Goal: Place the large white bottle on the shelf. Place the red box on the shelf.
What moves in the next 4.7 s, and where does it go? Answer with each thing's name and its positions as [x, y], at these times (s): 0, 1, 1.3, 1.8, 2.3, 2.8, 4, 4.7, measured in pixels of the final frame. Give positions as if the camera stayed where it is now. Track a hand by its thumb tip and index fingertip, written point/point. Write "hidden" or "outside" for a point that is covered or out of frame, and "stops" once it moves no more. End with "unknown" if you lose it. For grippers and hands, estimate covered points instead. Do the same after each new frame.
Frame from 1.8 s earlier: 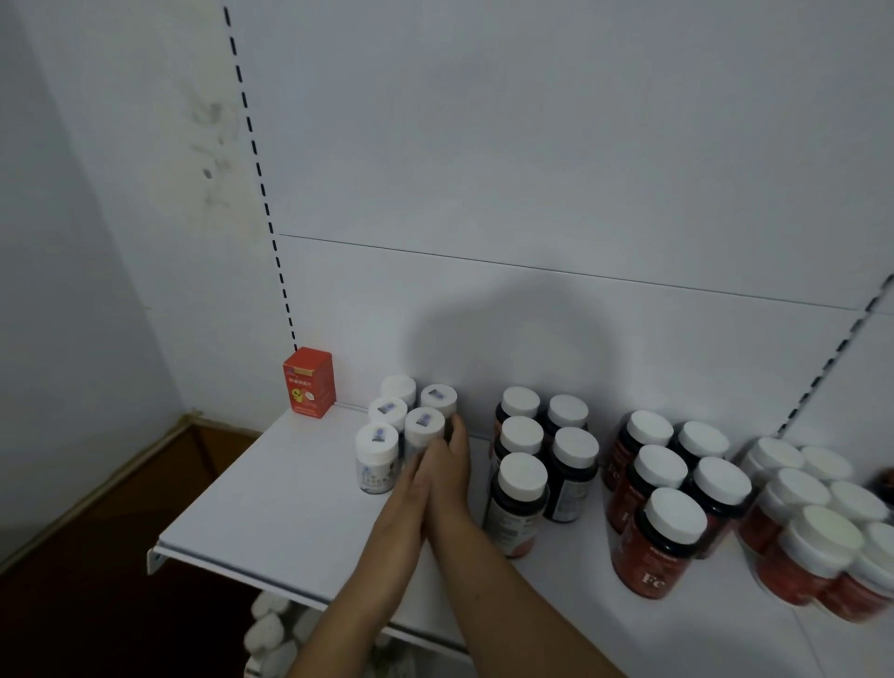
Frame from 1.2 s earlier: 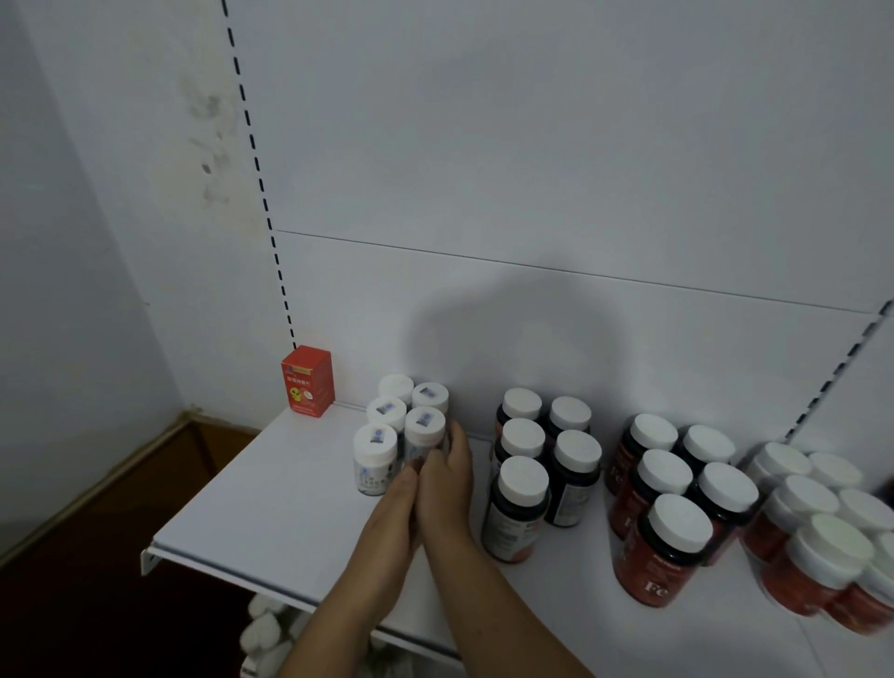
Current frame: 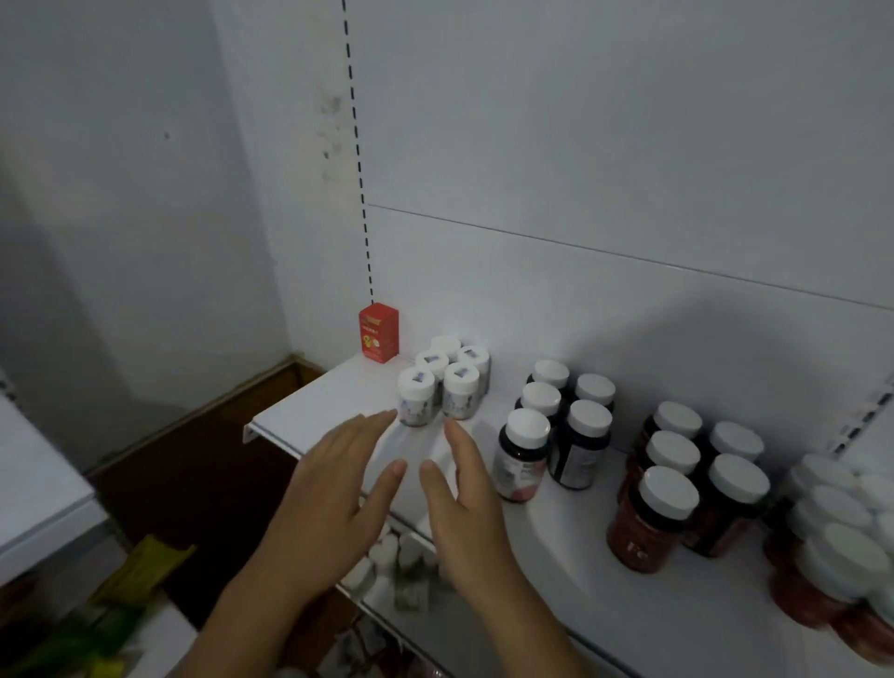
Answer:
small red medicine box: hidden outside outside outside outside outside hidden [300, 592]
small red medicine box: hidden outside outside outside outside outside hidden [392, 586]

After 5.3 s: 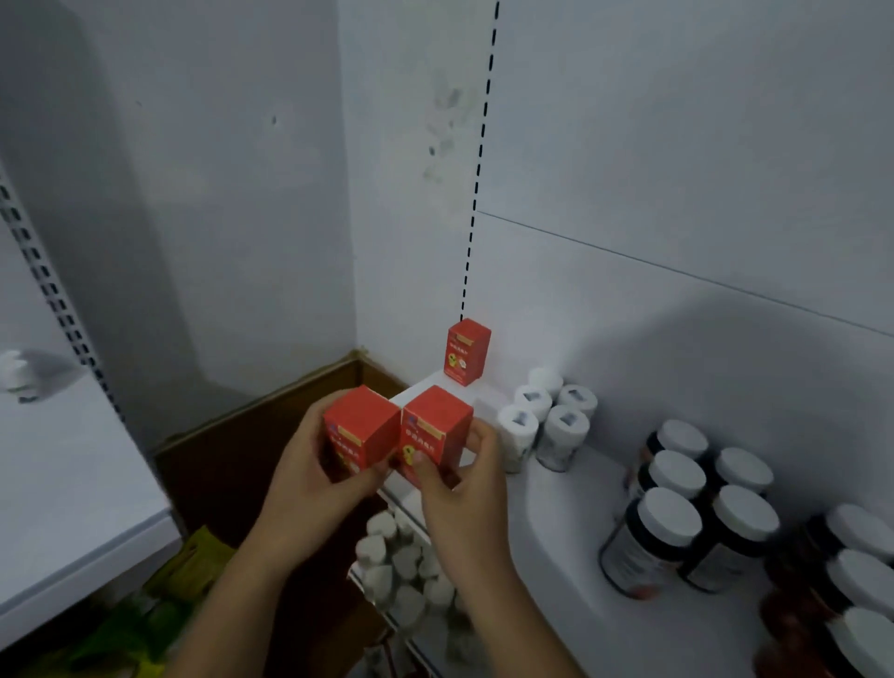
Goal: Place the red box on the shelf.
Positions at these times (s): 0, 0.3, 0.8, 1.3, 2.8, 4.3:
small red medicine box: [362, 431] [385, 395] [418, 384] [427, 374] [428, 370] [425, 383]
small red medicine box: [434, 432] [439, 390] [452, 370] [453, 356] [452, 354] [449, 366]
left hand: [392, 468]/[365, 397] [402, 428]/[393, 372] [425, 415]/[422, 364] [444, 391]/[434, 353] [445, 388]/[437, 352] [377, 658]/[330, 537]
right hand: [413, 454]/[453, 416] [422, 408]/[452, 386] [439, 398]/[458, 366] [442, 385]/[448, 364] [436, 386]/[451, 371] outside/[433, 550]

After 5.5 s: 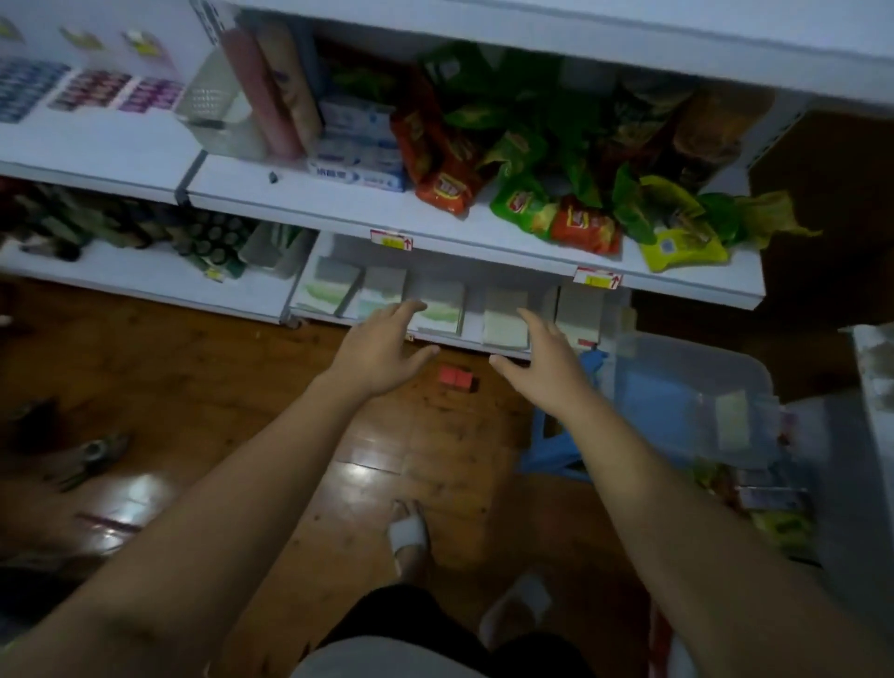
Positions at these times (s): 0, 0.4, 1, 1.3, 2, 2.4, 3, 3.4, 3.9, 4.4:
small red medicine box: [448, 376] [448, 376] [451, 379] [448, 353] outside outside outside outside outside outside
small red medicine box: [465, 380] [465, 380] [466, 381] [471, 365] outside outside outside outside outside outside
left hand: [439, 347]/[420, 302] [434, 381]/[428, 356] [449, 387]/[450, 368] [448, 364]/[449, 341] outside unknown
right hand: [491, 354]/[520, 306] [461, 384]/[474, 358] [460, 391]/[467, 377] [463, 373]/[472, 358] outside unknown

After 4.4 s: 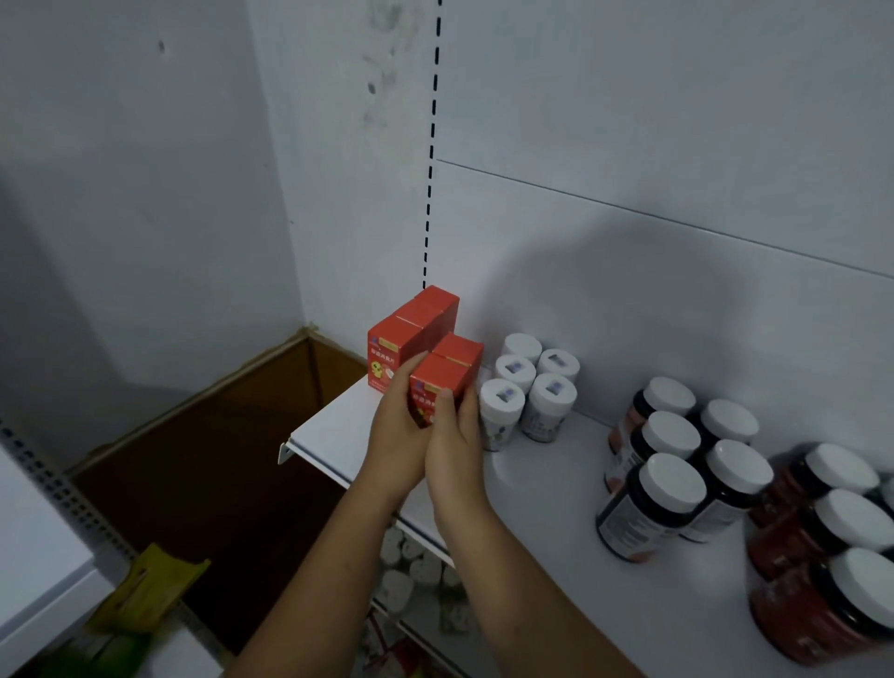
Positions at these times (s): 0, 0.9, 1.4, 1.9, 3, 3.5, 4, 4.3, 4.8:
small red medicine box: [437, 387] [452, 378] [460, 354] [460, 349] [458, 359] [454, 354] [456, 356] [454, 352] [447, 349]
small red medicine box: [461, 361] [477, 342] [485, 331] [485, 327] [479, 328] [475, 324] [472, 321] stops
left hand: [464, 405]/[436, 355] [440, 427]/[451, 397] [436, 363]/[455, 361] [434, 367]/[452, 359] [421, 357]/[440, 362] [426, 355]/[441, 357] [428, 361]/[440, 361] [429, 358]/[440, 355] [423, 353]/[435, 353]

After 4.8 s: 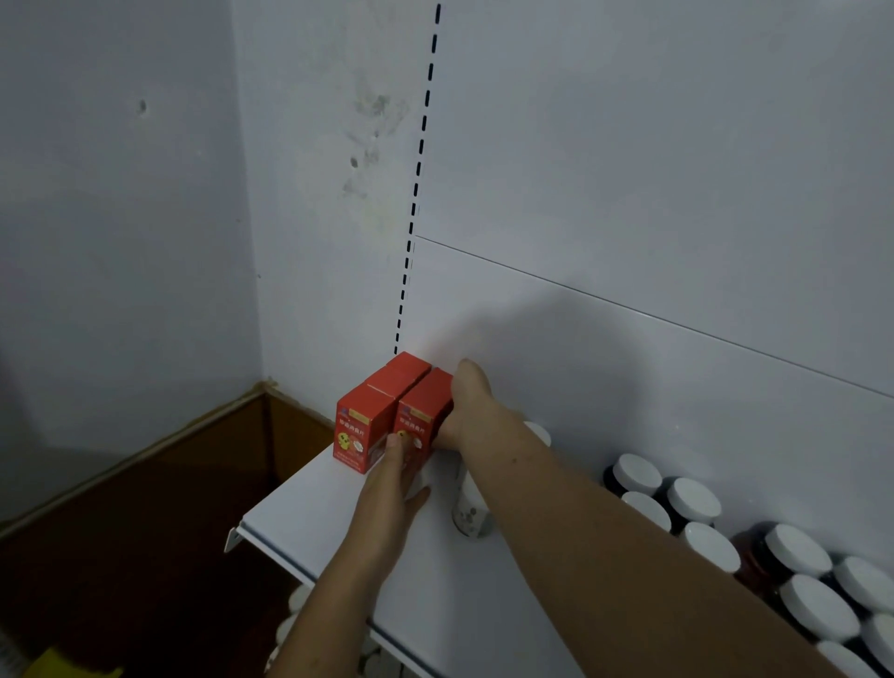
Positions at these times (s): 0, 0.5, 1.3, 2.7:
left hand: [396, 428]/[407, 423] [397, 429]/[404, 420] [512, 488]/[483, 434] [453, 413]/[501, 425]
right hand: [451, 363]/[422, 380] [457, 361]/[419, 379] [560, 455]/[543, 437] [480, 503]/[522, 479]

